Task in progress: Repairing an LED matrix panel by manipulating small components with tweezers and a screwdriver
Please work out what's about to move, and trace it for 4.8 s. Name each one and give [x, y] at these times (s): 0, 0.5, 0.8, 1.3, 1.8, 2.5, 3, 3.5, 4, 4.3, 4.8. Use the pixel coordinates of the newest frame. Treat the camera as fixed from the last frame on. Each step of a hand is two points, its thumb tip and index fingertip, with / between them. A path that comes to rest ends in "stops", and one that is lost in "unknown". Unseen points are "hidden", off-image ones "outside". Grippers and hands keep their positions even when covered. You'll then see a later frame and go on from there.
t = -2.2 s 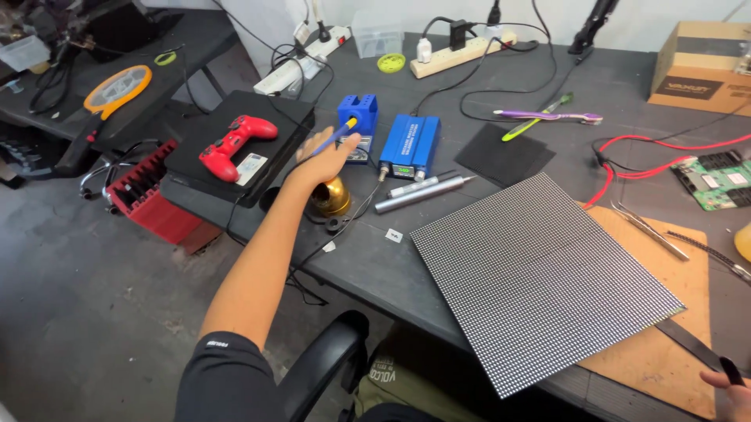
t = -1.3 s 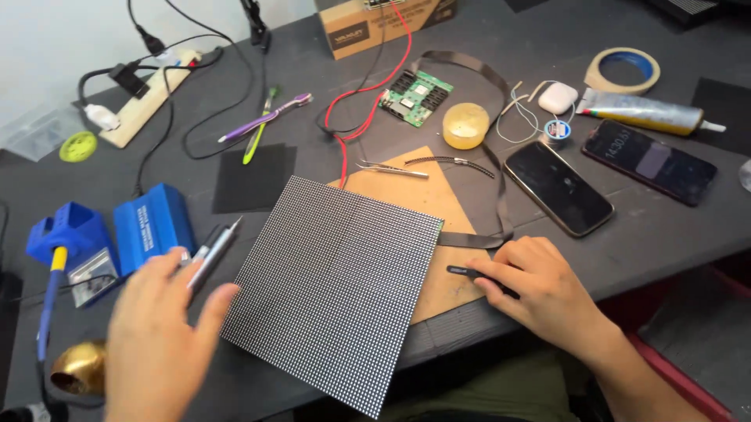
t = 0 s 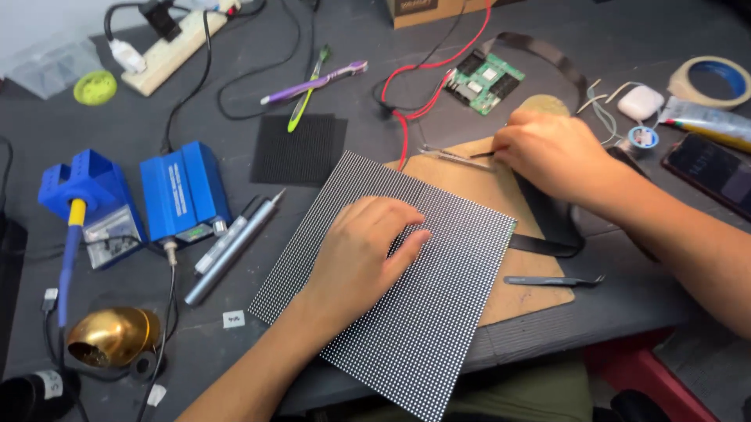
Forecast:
black LED component tape strip: [490, 154] [436, 191] [442, 206] [451, 208] [456, 209] [452, 206] [411, 220] [413, 217] [413, 214] [413, 213] [403, 206]
left hand: [425, 236]/[420, 224] [391, 215]/[392, 186] [382, 209]/[381, 193] [374, 207]/[372, 204] [386, 215]/[387, 213] [381, 208]/[392, 201] [385, 212]/[381, 208] [383, 210]/[382, 203] [376, 205]/[378, 194] [375, 205]/[380, 193] [367, 204]/[373, 187]
right hand: [499, 156]/[500, 152] [421, 199]/[427, 201] [408, 216]/[411, 211] [409, 218]/[405, 202] [406, 214]/[394, 201] [404, 213]/[396, 197] [396, 220]/[387, 204] [397, 217]/[393, 199] [398, 212]/[396, 205] [398, 212]/[396, 206] [391, 207]/[379, 205]

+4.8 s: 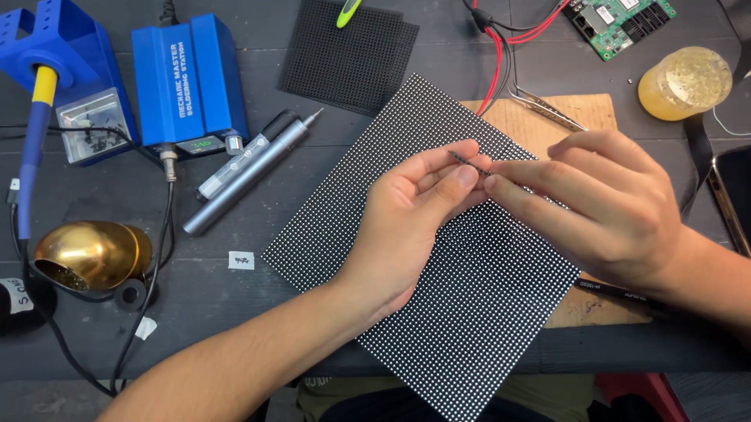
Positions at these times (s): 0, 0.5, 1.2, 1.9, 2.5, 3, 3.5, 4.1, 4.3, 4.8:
black tweezers: [631, 297] [631, 297] [631, 297] [631, 297] [631, 297] [631, 297] [631, 297] [670, 306] [695, 328] [570, 231]
black LED component tape strip: [483, 172] [577, 87] [590, 115] stops
left hand: [470, 176]/[475, 147] [460, 160]/[485, 137] [500, 217]/[577, 168] [595, 269]/[671, 235] [557, 232]/[626, 177] [652, 300]/[638, 142] outside outside outside [733, 226]/[743, 198]
right hand: [520, 195]/[494, 183] [609, 100]/[614, 81] [566, 223]/[546, 183] [584, 250]/[569, 245] [565, 220]/[531, 224] [603, 240]/[568, 226] outside/[750, 226] outside outside outside/[739, 204]

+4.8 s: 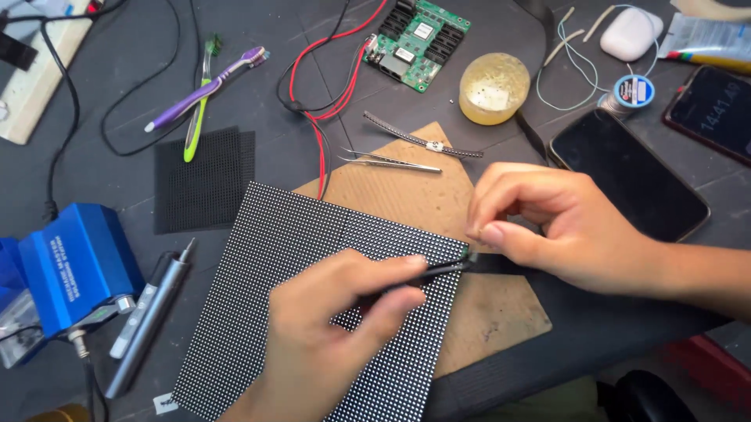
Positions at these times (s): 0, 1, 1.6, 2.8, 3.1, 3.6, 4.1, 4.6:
black tweezers: [405, 282] [380, 320] [414, 335] [372, 359] [380, 369] [383, 371] [387, 370] [386, 365]
left hand: [418, 297]/[419, 266] [364, 304]/[365, 296] [391, 333]/[410, 295] [373, 330]/[372, 318] [373, 326]/[372, 328] [361, 327]/[372, 327] [370, 323]/[374, 326] [381, 313]/[376, 315]
right hand: [483, 229]/[480, 238] [438, 282]/[430, 275] [444, 314]/[427, 301] [430, 301]/[430, 294] [428, 300]/[431, 294] [427, 305]/[426, 295] [424, 302]/[423, 295] [425, 299]/[424, 290]

